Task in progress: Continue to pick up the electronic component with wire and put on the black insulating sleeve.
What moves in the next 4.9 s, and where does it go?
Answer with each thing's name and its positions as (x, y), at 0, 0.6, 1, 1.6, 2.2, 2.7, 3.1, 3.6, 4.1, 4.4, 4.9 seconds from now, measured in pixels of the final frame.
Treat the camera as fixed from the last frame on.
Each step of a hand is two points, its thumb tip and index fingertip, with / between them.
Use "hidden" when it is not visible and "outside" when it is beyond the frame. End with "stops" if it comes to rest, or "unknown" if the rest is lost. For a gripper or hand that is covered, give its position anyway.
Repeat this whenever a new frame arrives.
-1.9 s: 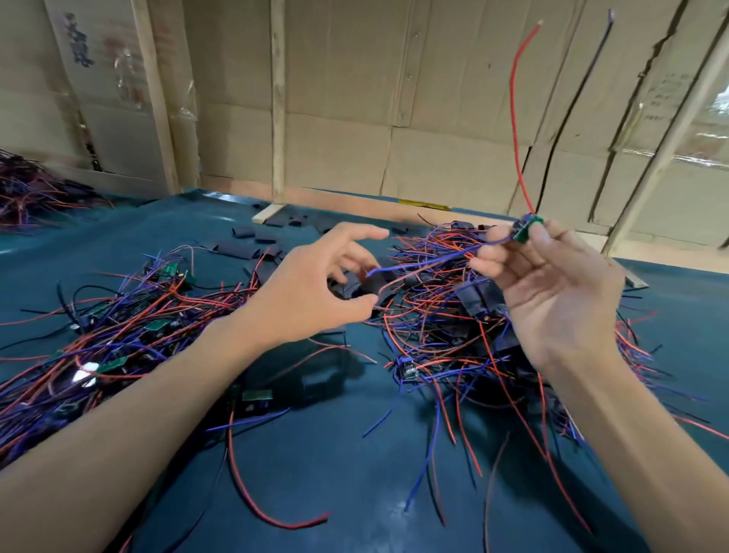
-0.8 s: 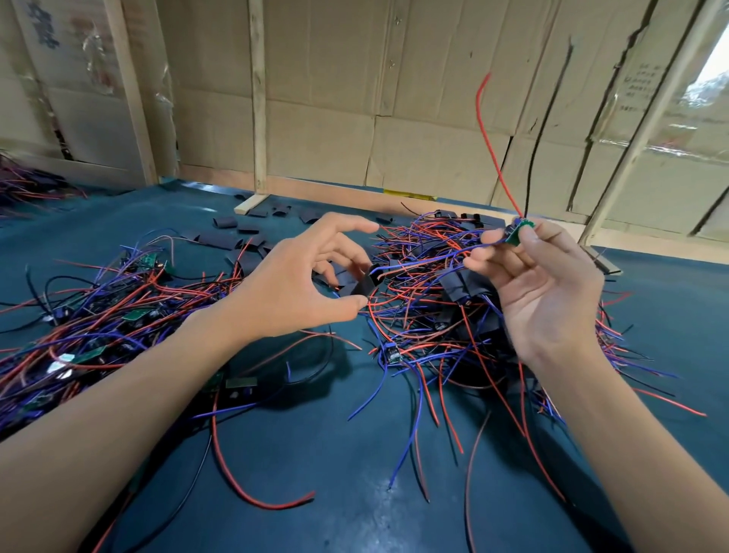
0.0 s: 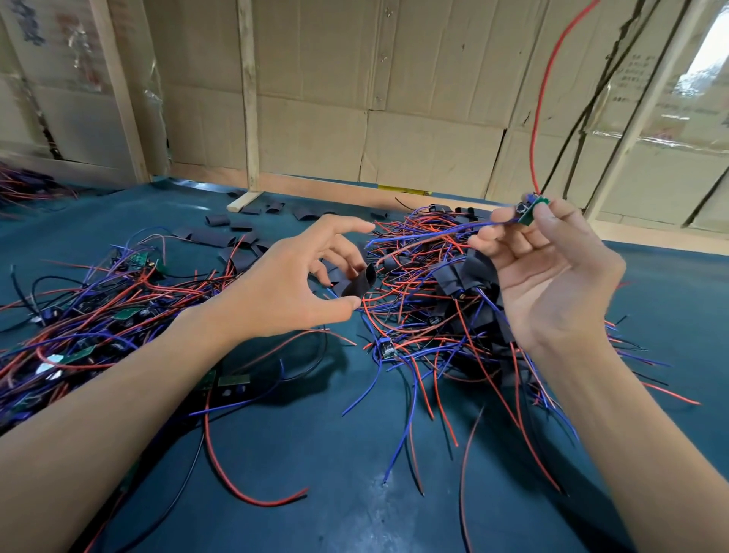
small green circuit board with wires: (530, 209) (522, 221) (517, 225) (437, 252) (407, 260) (401, 264) (396, 266) (486, 143) hidden hidden hidden
black insulating sleeve: (359, 283) (364, 286) (365, 288) (372, 279) (371, 277) (376, 271) (376, 268) (480, 143) hidden hidden hidden
left hand: (358, 302)/(372, 228) (357, 299)/(376, 222) (362, 303)/(382, 223) (375, 300)/(393, 217) (375, 298)/(391, 220) (374, 289)/(395, 215) (371, 286)/(397, 223) (473, 166)/(488, 127) (331, 285)/(312, 266) (312, 288)/(306, 264) (300, 296)/(280, 273)
right hand: (526, 215)/(528, 209) (522, 228)/(520, 217) (516, 230)/(519, 219) (416, 272)/(417, 236) (400, 271)/(408, 258) (406, 268)/(403, 264) (395, 274)/(399, 268) (323, 337)/(333, 302) (344, 318)/(354, 304) (351, 313)/(359, 302) (244, 390)/(227, 361)

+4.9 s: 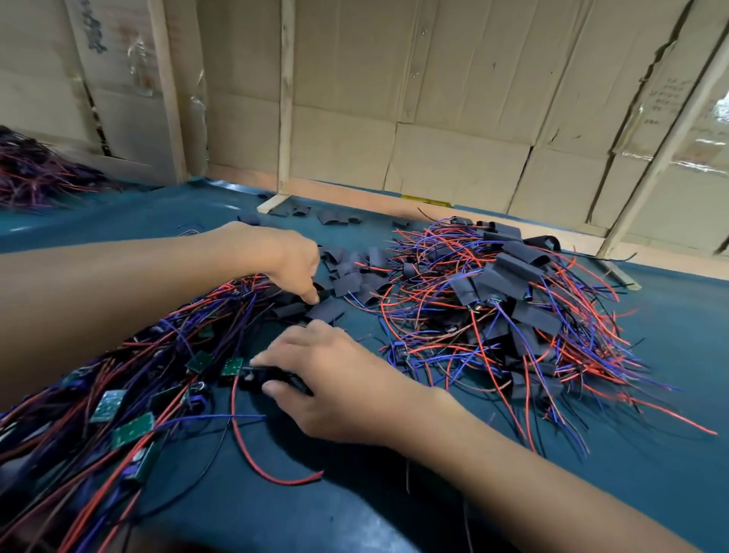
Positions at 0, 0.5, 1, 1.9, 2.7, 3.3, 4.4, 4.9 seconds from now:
small green circuit board with wires: (257, 374) (365, 223) (506, 219) (503, 262) (532, 257) (416, 290) (411, 230) (511, 232)
black insulating sleeve: hidden hidden hidden (397, 279) (381, 271) (400, 292) (407, 230) (511, 232)
small green circuit board with wires: (133, 430) (133, 430) (133, 430) hidden hidden hidden hidden (286, 387)
left hand: (322, 297)/(304, 274) (339, 298)/(317, 285) (343, 307)/(326, 302) (395, 293)/(407, 252) (380, 286)/(393, 253) (402, 304)/(417, 266) (412, 239)/(431, 209) (509, 240)/(498, 231)
right hand: (268, 379)/(254, 352) (372, 250)/(375, 229) (499, 232)/(504, 236) (498, 240)/(486, 264) (527, 240)/(503, 250) (422, 292)/(434, 292) (449, 289)/(444, 262) (395, 340)/(378, 334)

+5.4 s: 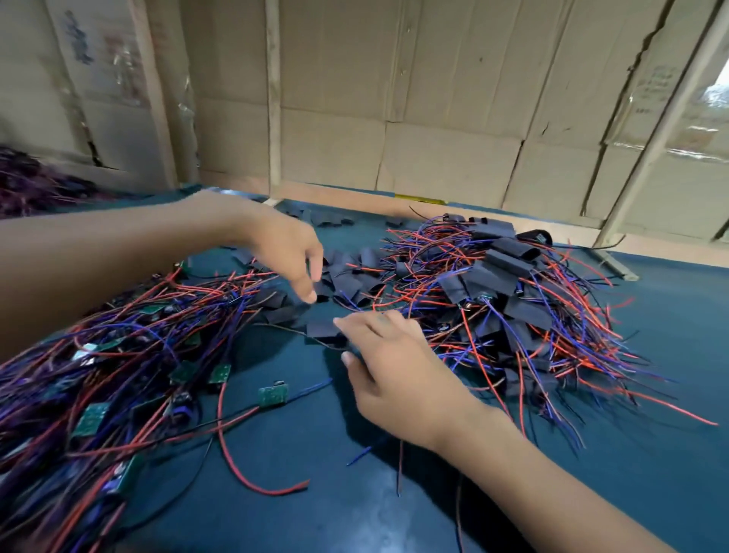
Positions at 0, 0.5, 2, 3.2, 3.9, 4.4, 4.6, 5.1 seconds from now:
small green circuit board with wires: (273, 395) (289, 388) (485, 251) (606, 233) (619, 263) (560, 242) (609, 236) (630, 241)
black insulating sleeve: hidden hidden (262, 317) (470, 335) (471, 332) (466, 316) (457, 317) (464, 316)
left hand: (313, 303)/(315, 284) (298, 420)/(293, 382) (267, 334)/(270, 309) (477, 356)/(483, 316) (485, 345)/(485, 309) (476, 326)/(471, 296) (473, 328)/(469, 295) (473, 331)/(474, 296)
right hand: (348, 354)/(337, 314) (349, 351)/(337, 339) (493, 234)/(463, 237) (611, 224)/(587, 218) (621, 254)/(611, 254) (573, 229)/(557, 232) (623, 224)/(602, 229) (643, 231)/(619, 233)

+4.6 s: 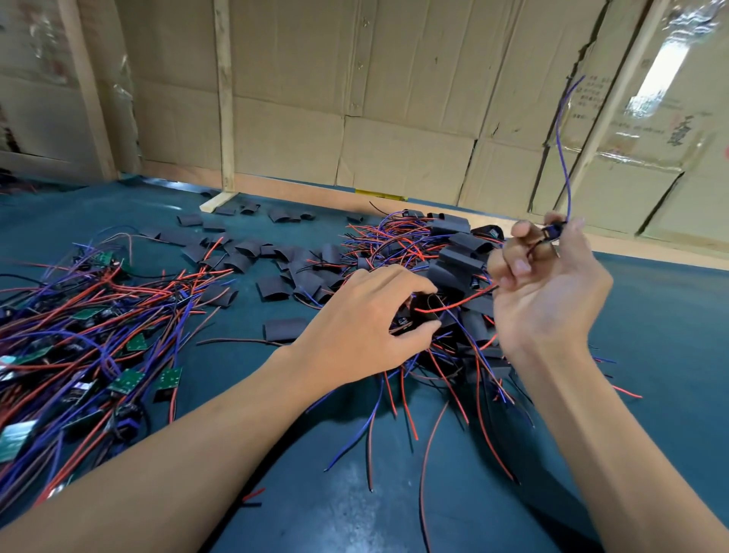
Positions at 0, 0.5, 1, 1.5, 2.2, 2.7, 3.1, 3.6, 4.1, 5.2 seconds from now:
small green circuit board with wires: (552, 230) (570, 235) (572, 233) (467, 240) (417, 255) (398, 211) hidden hidden hidden hidden
black insulating sleeve: (417, 310) (423, 310) (424, 308) (416, 295) (396, 267) (401, 209) (442, 231) stops
small green circuit board with wires: hidden hidden hidden hidden hidden hidden hidden hidden (190, 209) (467, 255)
left hand: (432, 321)/(428, 288) (432, 323)/(433, 289) (433, 320)/(431, 286) (424, 305)/(419, 274) (406, 277)/(397, 245) (402, 215)/(400, 195) (428, 218)/(408, 197) (169, 298)/(158, 284) (214, 199)/(206, 205) (319, 339)/(311, 317)
right hand: (564, 219)/(547, 223) (581, 226)/(561, 228) (583, 223)/(562, 226) (472, 224)/(464, 222) (427, 261)/(426, 243) (424, 281)/(412, 243) (379, 321)/(358, 317) (381, 319)/(363, 312) (377, 318)/(361, 313) (459, 245)/(438, 230)

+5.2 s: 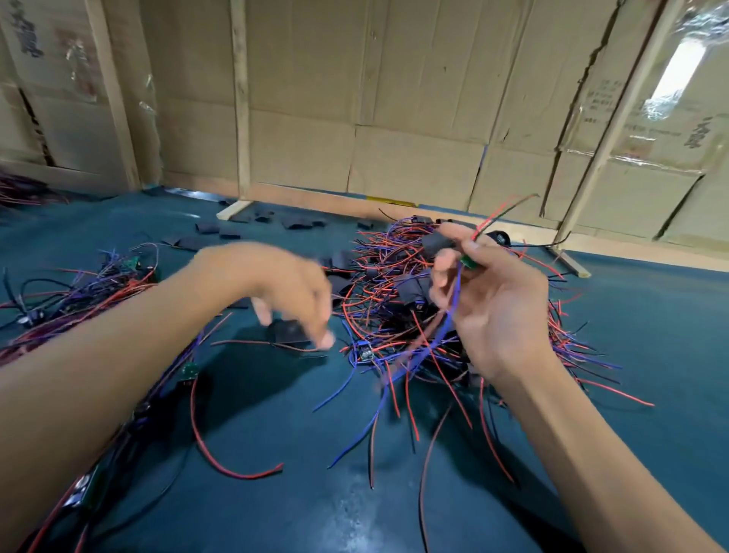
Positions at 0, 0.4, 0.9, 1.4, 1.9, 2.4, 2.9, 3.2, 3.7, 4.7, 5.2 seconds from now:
small green circuit board with wires: (468, 261) (524, 251) hidden hidden hidden hidden hidden (448, 301) (421, 278) (447, 193) hidden
black insulating sleeve: (290, 332) (293, 336) (347, 267) (382, 267) (368, 275) (369, 276) (368, 274) (402, 292) (404, 284) (444, 193) hidden
left hand: (326, 342)/(320, 320) (299, 358)/(311, 325) (357, 292)/(366, 247) (391, 292)/(393, 254) (384, 294)/(384, 255) (384, 293)/(386, 253) (373, 288)/(380, 246) (398, 294)/(410, 250) (397, 289)/(403, 246) (449, 207)/(451, 166) (242, 299)/(228, 275)
right hand: (460, 251)/(439, 237) (527, 214)/(504, 247) (607, 188)/(559, 207) (483, 260)/(474, 248) (472, 268)/(462, 255) (482, 264)/(473, 250) (462, 274)/(452, 265) (420, 307)/(409, 282) (418, 290)/(440, 255) (466, 257)/(447, 243) (433, 287)/(416, 277)

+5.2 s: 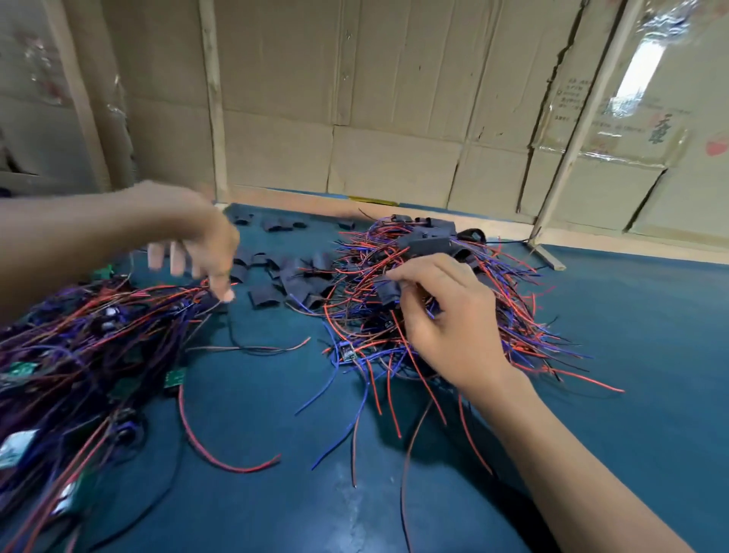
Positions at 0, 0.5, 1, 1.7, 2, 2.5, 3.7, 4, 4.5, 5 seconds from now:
small green circuit board with wires: (174, 377) (174, 377) (174, 377) (231, 367) (255, 363) (327, 308) (342, 276) (352, 277) (368, 283) (381, 278)
black insulating sleeve: hidden hidden hidden (363, 291) (376, 279) (381, 283) (393, 282) (397, 275) (387, 285) (382, 277)
left hand: (221, 303)/(206, 280) (236, 320)/(240, 303) (251, 242)/(283, 239) (151, 441)/(206, 404) (247, 379)/(262, 380) (332, 319)/(332, 317) (355, 261)/(354, 283) (357, 259)/(364, 280) (367, 276)/(370, 289) (387, 290)/(389, 271)
right hand: (409, 285)/(393, 276) (402, 295)/(384, 286) (399, 290)/(383, 281) (358, 304)/(361, 276) (372, 290)/(375, 265) (380, 292)/(384, 270) (391, 288)/(403, 264) (397, 284)/(411, 261) (388, 299)/(396, 271) (399, 284)/(407, 264)

